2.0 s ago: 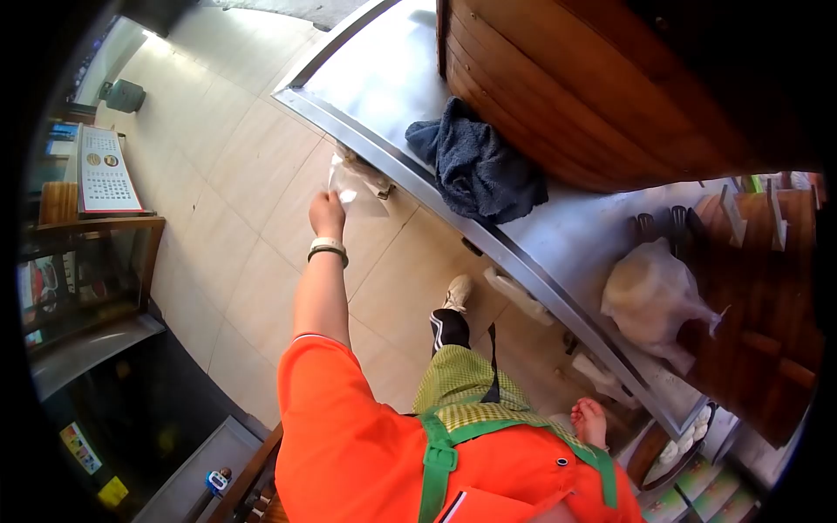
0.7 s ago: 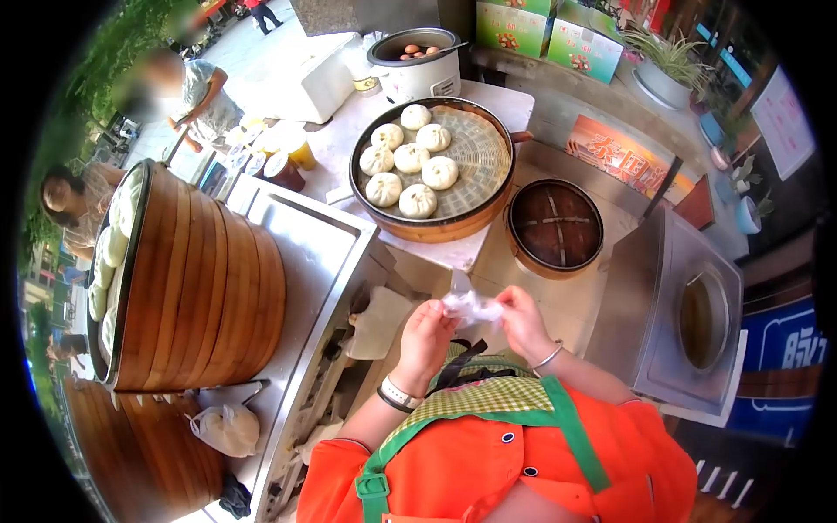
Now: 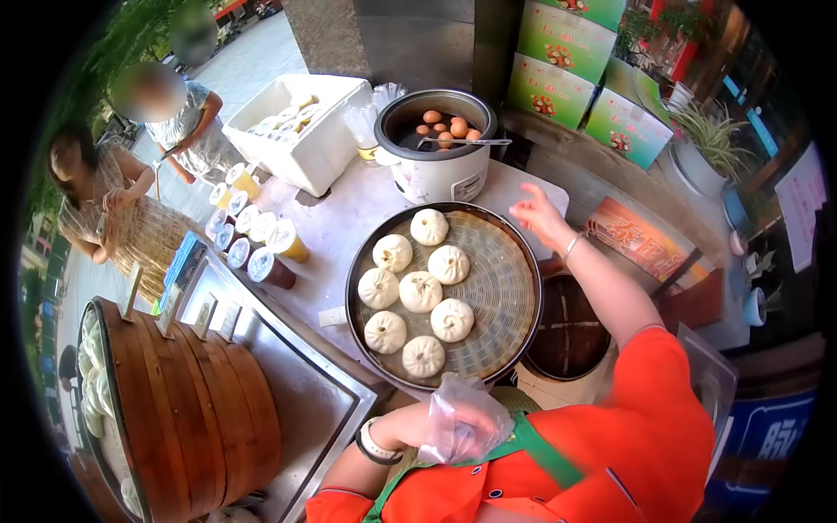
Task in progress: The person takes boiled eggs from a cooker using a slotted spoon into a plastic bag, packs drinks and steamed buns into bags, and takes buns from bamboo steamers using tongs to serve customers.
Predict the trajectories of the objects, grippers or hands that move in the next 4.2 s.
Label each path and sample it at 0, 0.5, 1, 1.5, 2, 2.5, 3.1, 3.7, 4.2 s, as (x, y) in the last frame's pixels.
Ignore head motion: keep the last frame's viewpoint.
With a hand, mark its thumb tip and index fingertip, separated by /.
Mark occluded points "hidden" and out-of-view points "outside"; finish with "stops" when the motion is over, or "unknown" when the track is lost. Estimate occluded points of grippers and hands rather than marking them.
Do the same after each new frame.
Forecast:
clear plastic bag: (464, 418) (445, 254) (437, 182) (412, 136) (417, 144) (429, 123) (417, 143) (402, 139) (392, 147)
metal slotted spoon: (460, 141) (465, 113) (466, 103) (466, 70) (477, 102) (483, 76) (452, 106) (449, 103) (454, 93)
brown boiled egg: hidden hidden (468, 122) (451, 76) (418, 142) (433, 122) (421, 149) (407, 146) (399, 151)
brown boiled egg: hidden hidden hidden hidden (461, 116) (423, 105) (409, 131) (393, 131) (381, 138)
left hand: (482, 452)/(491, 437) (459, 237)/(455, 231) (432, 170)/(434, 166) (398, 124)/(410, 121) (405, 131)/(410, 127) (412, 114)/(426, 104) (392, 134)/(409, 121) (374, 135)/(400, 119) (368, 142)/(389, 127)
right hand: (508, 209)/(517, 186) (477, 125)/(470, 121) (463, 93)/(461, 98) (477, 65)/(474, 66) (482, 88)/(479, 91) (493, 73)/(491, 68) (459, 108)/(459, 107) (460, 94)/(457, 97) (473, 65)/(469, 74)

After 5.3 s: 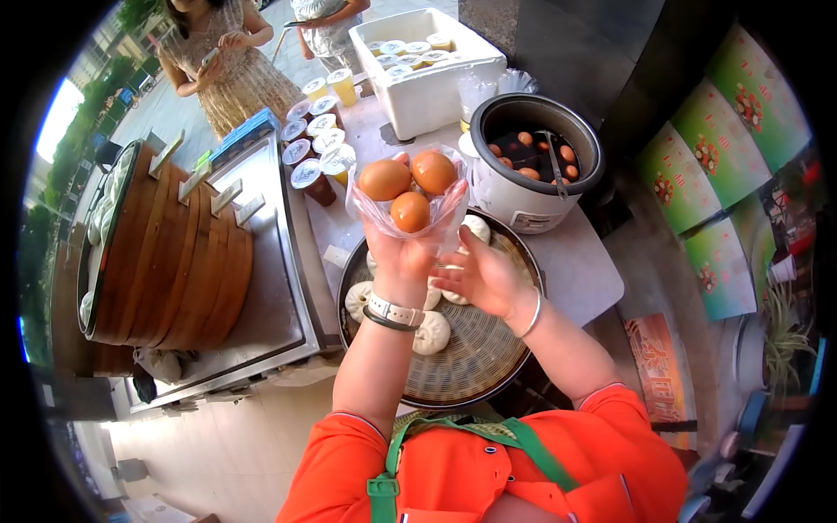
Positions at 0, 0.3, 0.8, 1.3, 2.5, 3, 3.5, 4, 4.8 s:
clear plastic bag: (408, 199) (305, 305) (196, 370) (185, 358) (169, 374) (158, 370) (156, 363) (161, 369) (161, 369)
brown boiled egg: (409, 212) (281, 339) hidden hidden hidden hidden hidden hidden hidden
brown boiled egg: (383, 179) (256, 315) (186, 379) hidden hidden hidden hidden hidden hidden
brown boiled egg: (433, 171) (299, 302) (200, 369) hidden hidden hidden hidden hidden hidden
left hand: (356, 183)/(400, 158) (240, 314)/(265, 297) (177, 383)/(184, 364) (169, 374)/(173, 362) (141, 356)/(136, 345) (127, 343)/(128, 339) (125, 356)/(124, 347) (187, 425)/(190, 424) (188, 417)/(188, 413)
right hand: (461, 233)/(438, 238) (330, 295)/(323, 284) (167, 363)/(164, 361) (151, 365)/(151, 359) (135, 363)/(137, 357) (125, 356)/(125, 351) (131, 361)/(131, 352) (151, 358)/(153, 346) (193, 434)/(197, 439)

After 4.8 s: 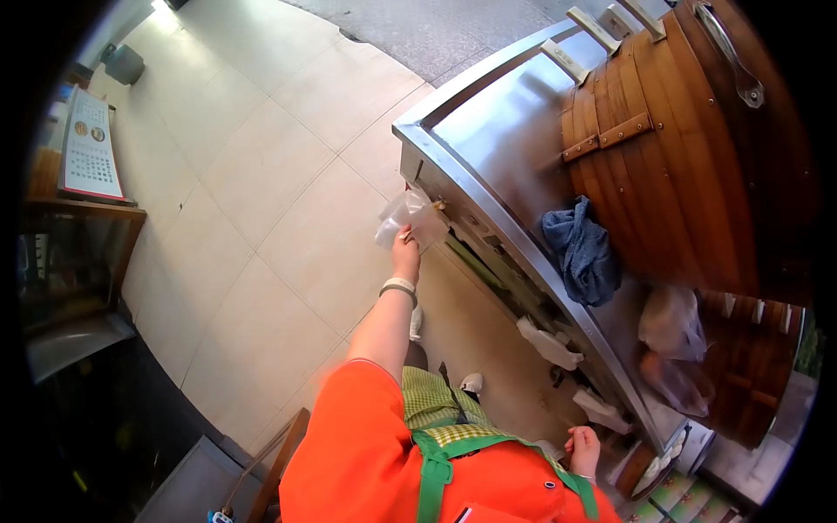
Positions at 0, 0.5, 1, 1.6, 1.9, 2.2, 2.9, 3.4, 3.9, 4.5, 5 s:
clear plastic bag: (411, 220) (426, 221) (429, 212) (427, 215) (416, 226) (433, 243) (527, 375) (626, 497) (647, 517) (689, 485) (713, 450)
left hand: (411, 237)/(411, 228) (420, 236)/(427, 249) (587, 280)/(592, 276) (426, 222)/(427, 218) (406, 231)/(407, 242) (412, 248)/(412, 258) (509, 338)/(516, 342) (618, 458)/(625, 459) (641, 507)/(635, 508) (683, 471)/(684, 470) (703, 448)/(702, 445)
right hand: (578, 428)/(570, 433) (554, 427)/(549, 427) (541, 427)/(537, 424) (531, 432)/(529, 430) (526, 415)/(523, 412) (475, 322)/(485, 301) (508, 406)/(506, 407) (619, 498)/(619, 494) (639, 508)/(653, 501) (683, 482)/(682, 481) (703, 452)/(702, 453)

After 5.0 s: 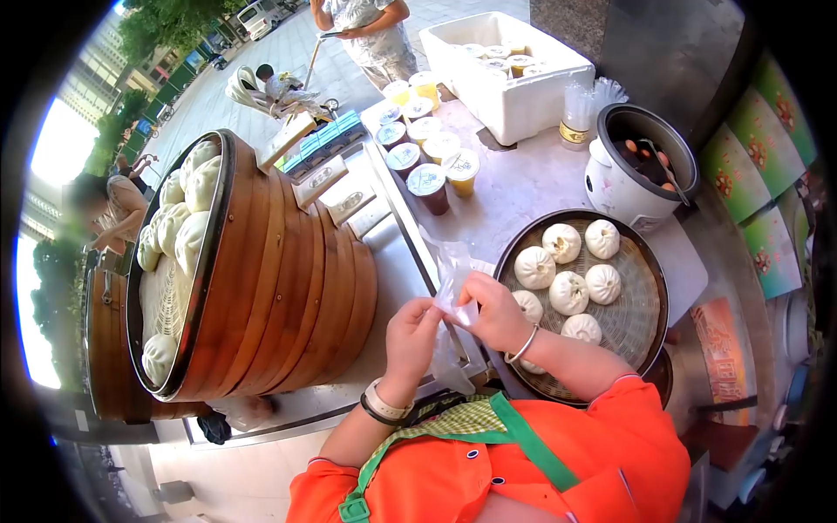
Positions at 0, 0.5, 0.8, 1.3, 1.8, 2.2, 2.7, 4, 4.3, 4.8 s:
clear plastic bag: (451, 278) (426, 293) (423, 342) (409, 327) (425, 302) (414, 304) (427, 311) (427, 299) (436, 295) (431, 284)
left hand: (444, 308)/(444, 301) (412, 300)/(407, 291) (391, 298)/(402, 296) (391, 316)/(391, 299) (401, 315)/(405, 303) (394, 318)/(395, 303) (394, 329)/(393, 320) (395, 312)/(393, 303) (402, 309)/(401, 297) (395, 289)/(398, 282)
right hand: (456, 306)/(465, 306) (451, 258)/(456, 252) (422, 336)/(423, 326) (425, 320)/(420, 311) (426, 93)/(427, 85) (424, 88)/(426, 77) (456, 93)/(458, 83) (553, 73)/(562, 61) (572, 97)/(573, 96) (530, 38)/(525, 38)

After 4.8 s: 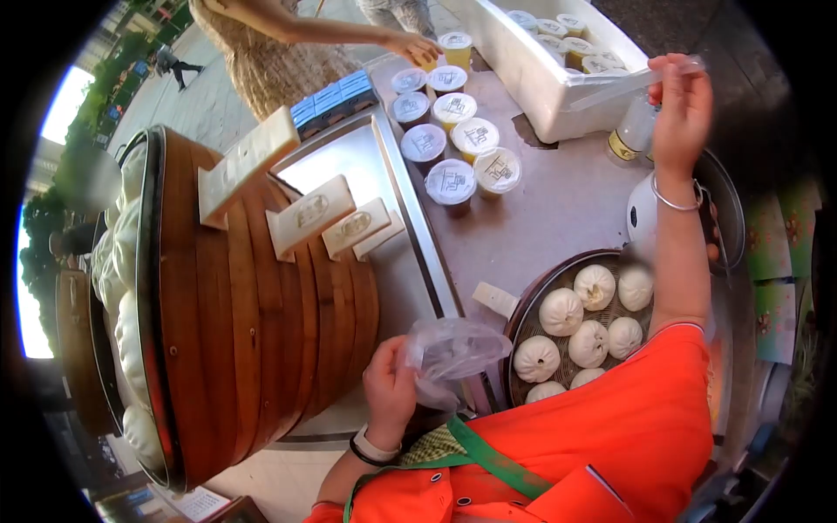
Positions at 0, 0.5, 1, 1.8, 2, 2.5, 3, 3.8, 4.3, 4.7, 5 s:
clear plastic bag: (454, 356) (431, 386) (432, 386) (415, 378) (399, 388) (384, 379) stops
clear plastic bag: hidden hidden hidden hidden hidden (372, 479) (347, 495) (332, 503) (342, 505) (395, 472) (391, 486)
sealed cup of yellow drink: (425, 56) (425, 56) (435, 97) (472, 280) (405, 349) (387, 384) stops
wrapped drinking straw: (634, 84) (386, 395) (360, 405) (349, 392) (358, 401) hidden hidden hidden hidden hidden hidden
left hand: (407, 353)/(412, 342) (404, 371)/(408, 355) (388, 387)/(391, 383) (376, 379)/(380, 375) (381, 389)/(383, 382) (328, 453)/(326, 425) (326, 485)/(303, 464) (326, 508)/(328, 499) (342, 514)/(339, 503) (363, 500)/(355, 484) (383, 464)/(385, 450)
right hand: (674, 70)/(663, 62) (421, 382)/(407, 368) (394, 190)/(407, 148) (465, 341)/(409, 289) (394, 412)/(382, 354) (425, 409)/(429, 368) (354, 498)/(348, 488) (347, 511)/(349, 507) (344, 506)/(357, 508) (424, 429)/(428, 433) (395, 510)/(392, 513)

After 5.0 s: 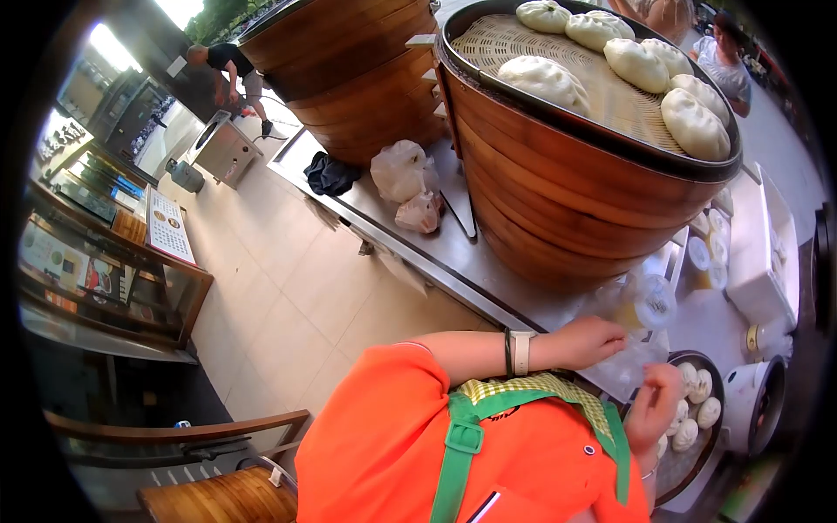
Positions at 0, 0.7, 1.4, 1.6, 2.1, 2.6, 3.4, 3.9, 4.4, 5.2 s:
clear plastic bag: (630, 366) (635, 367) (608, 341) (625, 354) (594, 346) (587, 319) (574, 329) (584, 320) (619, 309) (620, 341)
sealed cup of yellow drink: (759, 197) (759, 197) (724, 187) (755, 278) (649, 355) (626, 329) (632, 322) (633, 319) (634, 308) hidden
wrapped drinking straw: hidden hidden hidden hidden hidden hidden hidden (768, 302) (726, 319) (601, 350)
left hand: (622, 348)/(619, 343) (616, 367)/(627, 351) (587, 343)/(593, 324) (610, 339)/(610, 334) (597, 323)/(605, 330) (572, 308)/(585, 295) (578, 305)/(573, 297) (562, 295)/(570, 286) (566, 303)/(580, 283) (620, 312)/(627, 312)
right hand: (647, 379)/(650, 378) (660, 394)/(647, 372) (716, 195)/(732, 179) (779, 279)/(781, 259) (615, 372)/(649, 331) (647, 353)/(661, 336) (788, 318)/(793, 316) unknown

